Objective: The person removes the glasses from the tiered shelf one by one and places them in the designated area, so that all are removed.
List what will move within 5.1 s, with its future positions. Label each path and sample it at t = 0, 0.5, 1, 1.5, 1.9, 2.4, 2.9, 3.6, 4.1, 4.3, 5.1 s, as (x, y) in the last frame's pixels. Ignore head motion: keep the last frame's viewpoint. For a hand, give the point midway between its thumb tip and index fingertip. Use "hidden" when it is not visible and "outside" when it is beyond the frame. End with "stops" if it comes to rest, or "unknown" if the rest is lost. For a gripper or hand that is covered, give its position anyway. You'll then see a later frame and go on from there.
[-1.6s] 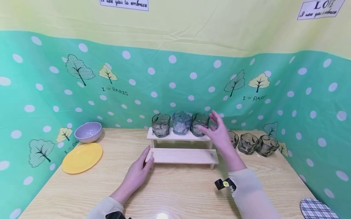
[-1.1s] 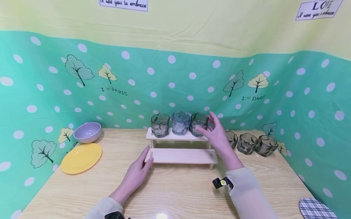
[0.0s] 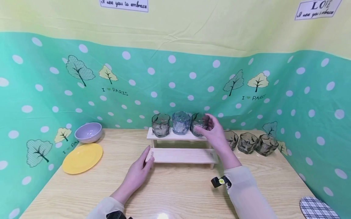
smoky gray glass: (200, 125) (200, 125) (201, 126) (211, 130) (222, 135) (231, 142) (234, 149) (234, 154) (233, 155) stops
right hand: (200, 120) (200, 121) (202, 122) (212, 127) (223, 131) (233, 138) (238, 147) (237, 152) (236, 154) stops

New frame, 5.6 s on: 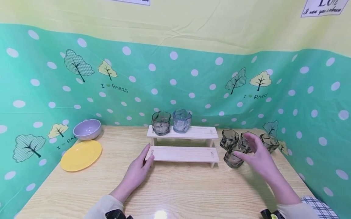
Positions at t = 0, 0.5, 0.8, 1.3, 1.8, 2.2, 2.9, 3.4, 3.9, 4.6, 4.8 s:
right hand: (239, 143) (222, 131) (209, 127) (191, 123) (187, 118) (183, 117) (180, 116) stops

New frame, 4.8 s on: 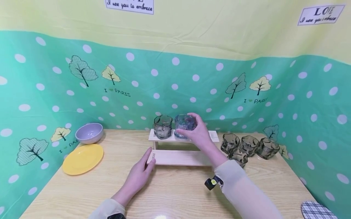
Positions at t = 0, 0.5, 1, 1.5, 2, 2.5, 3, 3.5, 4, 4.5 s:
blue glass: (185, 127) (192, 128) (207, 132) (229, 134) (249, 138) (262, 142) (267, 150) (265, 159) (260, 162) (258, 163)
right hand: (180, 122) (187, 125) (203, 127) (227, 128) (249, 132) (262, 137) (269, 145) (268, 154) (263, 158) (259, 160)

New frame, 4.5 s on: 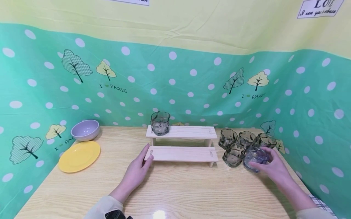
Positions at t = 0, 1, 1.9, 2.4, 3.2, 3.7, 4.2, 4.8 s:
right hand: (257, 156) (257, 153) (227, 134) (205, 129) (192, 128) (187, 123) (175, 122) (163, 119)

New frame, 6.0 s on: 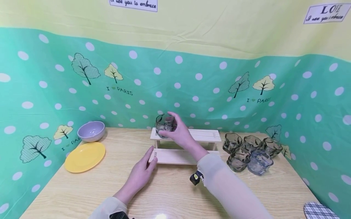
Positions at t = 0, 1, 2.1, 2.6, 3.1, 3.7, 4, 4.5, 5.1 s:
smoky gray glass: (166, 125) (167, 126) (177, 128) (191, 132) (203, 133) (221, 135) (232, 137) (248, 140) (262, 143)
right hand: (161, 122) (162, 122) (173, 123) (187, 127) (199, 130) (217, 130) (228, 131) (245, 133) (261, 137)

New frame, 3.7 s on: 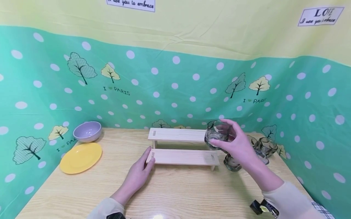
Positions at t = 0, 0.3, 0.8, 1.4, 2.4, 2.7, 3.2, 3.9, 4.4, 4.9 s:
smoky gray glass: (218, 134) (229, 137) (244, 140) (258, 143) (272, 149) (279, 151) (285, 156) (279, 163) stops
right hand: (214, 130) (225, 130) (241, 133) (257, 136) (274, 144) (279, 146) (287, 150) (280, 158) (275, 159) (276, 159)

